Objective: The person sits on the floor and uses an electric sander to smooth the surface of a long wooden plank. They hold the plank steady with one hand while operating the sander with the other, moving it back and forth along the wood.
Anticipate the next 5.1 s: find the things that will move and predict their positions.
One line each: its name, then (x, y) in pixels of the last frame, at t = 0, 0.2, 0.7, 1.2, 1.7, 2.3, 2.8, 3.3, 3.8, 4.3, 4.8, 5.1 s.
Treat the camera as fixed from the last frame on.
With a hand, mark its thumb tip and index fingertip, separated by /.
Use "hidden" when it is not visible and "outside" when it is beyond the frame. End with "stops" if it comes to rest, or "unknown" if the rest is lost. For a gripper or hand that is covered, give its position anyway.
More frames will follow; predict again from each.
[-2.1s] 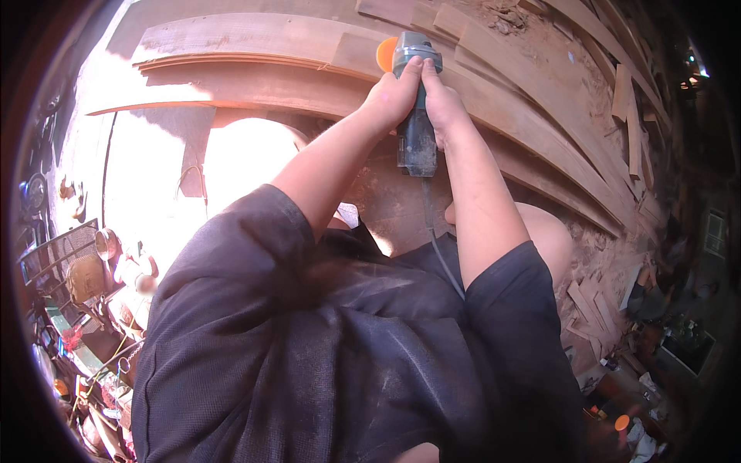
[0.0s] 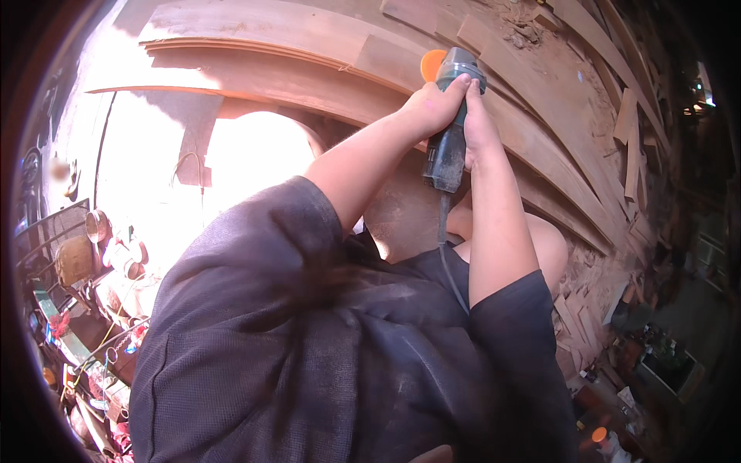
teal electric sander with orange disc: (453, 118) (402, 92) (448, 108) (445, 118) (429, 104) (484, 139) (391, 95) (461, 126) (441, 133) (400, 110) (472, 149) (421, 121)
left hand: (465, 77)/(440, 103) (397, 46)/(385, 75) (457, 66)/(431, 91) (447, 75)/(419, 95) (437, 60)/(424, 84) (500, 100)/(466, 115) (389, 44)/(398, 72) (478, 86)/(448, 106) (445, 94)/(415, 110) (396, 65)/(390, 89) (487, 113)/(451, 126) (427, 79)/(404, 102)
right hand: (473, 81)/(441, 93) (409, 45)/(387, 77) (466, 71)/(436, 86) (456, 76)/(431, 101) (450, 63)/(424, 86) (506, 105)/(475, 115) (402, 46)/(392, 77) (479, 85)/(450, 102) (455, 95)/(431, 115) (414, 67)/(393, 93) (493, 116)/(464, 126) (436, 82)/(417, 105)

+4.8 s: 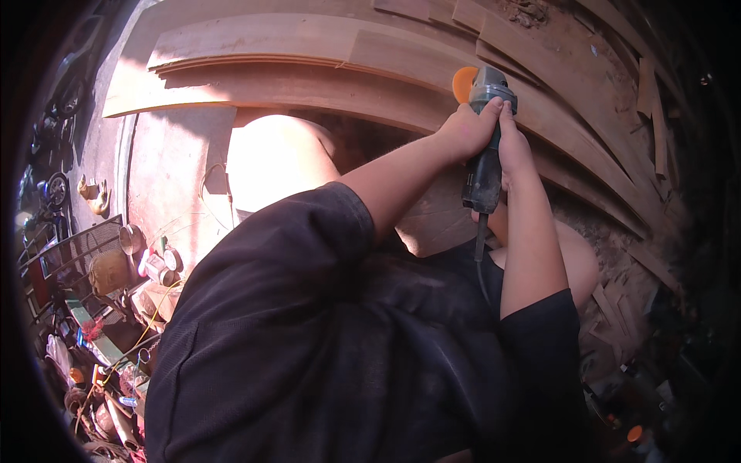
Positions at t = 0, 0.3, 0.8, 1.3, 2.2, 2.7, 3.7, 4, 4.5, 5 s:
teal electric sander with orange disc: (487, 137) (431, 113) (427, 114) (440, 101) (478, 122) (500, 157) (541, 177) (515, 156) (517, 150) (491, 126)
left hand: (495, 96)/(464, 116) (428, 69)/(413, 97) (428, 71)/(414, 97) (440, 57)/(423, 84) (485, 78)/(464, 100) (509, 119)/(475, 130) (558, 145)/(524, 151) (530, 118)/(503, 131) (529, 110)/(506, 124) (504, 84)/(489, 102)
right hand: (503, 99)/(477, 114) (437, 71)/(426, 98) (433, 70)/(426, 100) (450, 57)/(430, 82) (496, 81)/(469, 100) (515, 121)/(491, 133) (566, 150)/(538, 155) (542, 126)/(511, 134) (537, 117)/(512, 130) (511, 89)/(487, 104)

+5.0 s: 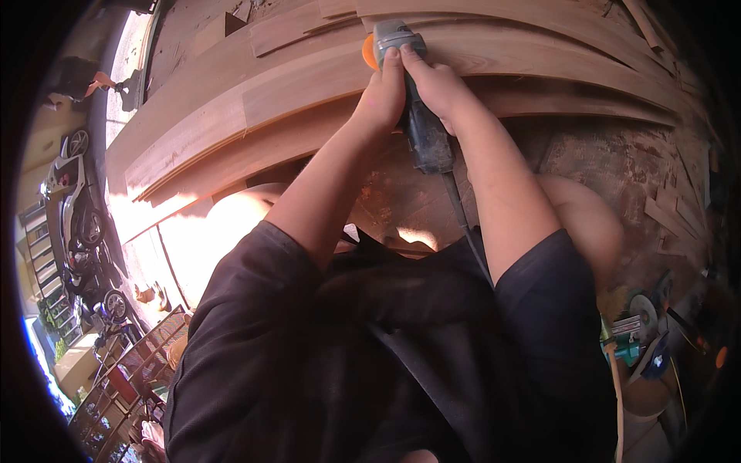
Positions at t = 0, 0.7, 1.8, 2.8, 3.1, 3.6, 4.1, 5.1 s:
teal electric sander with orange disc: (413, 97) (500, 99) (413, 110) (598, 123) (610, 132) (490, 106) (416, 101) (374, 99)
long wooden plank: (446, 52) (446, 52) (446, 52) (459, 49) (432, 55) (313, 79) (282, 98) (282, 98)
left hand: (388, 50)/(403, 72) (489, 49)/(474, 79) (389, 67)/(392, 98) (419, 75)/(407, 40) (368, 91)/(366, 53) (228, 146)/(217, 117) (387, 55)/(405, 83) (340, 56)/(363, 80)
right hand: (401, 50)/(402, 76) (498, 52)/(477, 74) (403, 66)/(398, 92) (654, 117)/(592, 90) (666, 137)/(604, 101) (521, 68)/(481, 86) (403, 55)/(397, 80) (350, 52)/(362, 78)

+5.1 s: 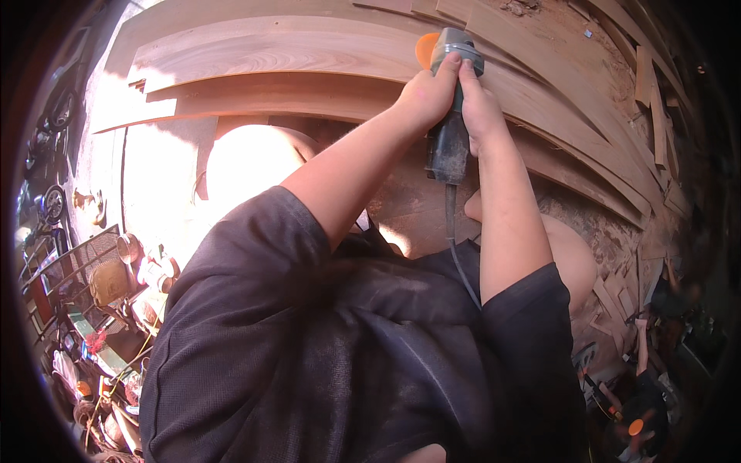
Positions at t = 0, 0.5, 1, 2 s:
teal electric sander with orange disc: (452, 106) (482, 114) (410, 92) (369, 86)
left hand: (454, 56)/(444, 83) (485, 67)/(467, 99) (397, 39)/(400, 74) (345, 37)/(373, 65)
right hand: (466, 60)/(445, 82) (494, 74)/(467, 94) (412, 42)/(399, 70) (361, 37)/(361, 70)

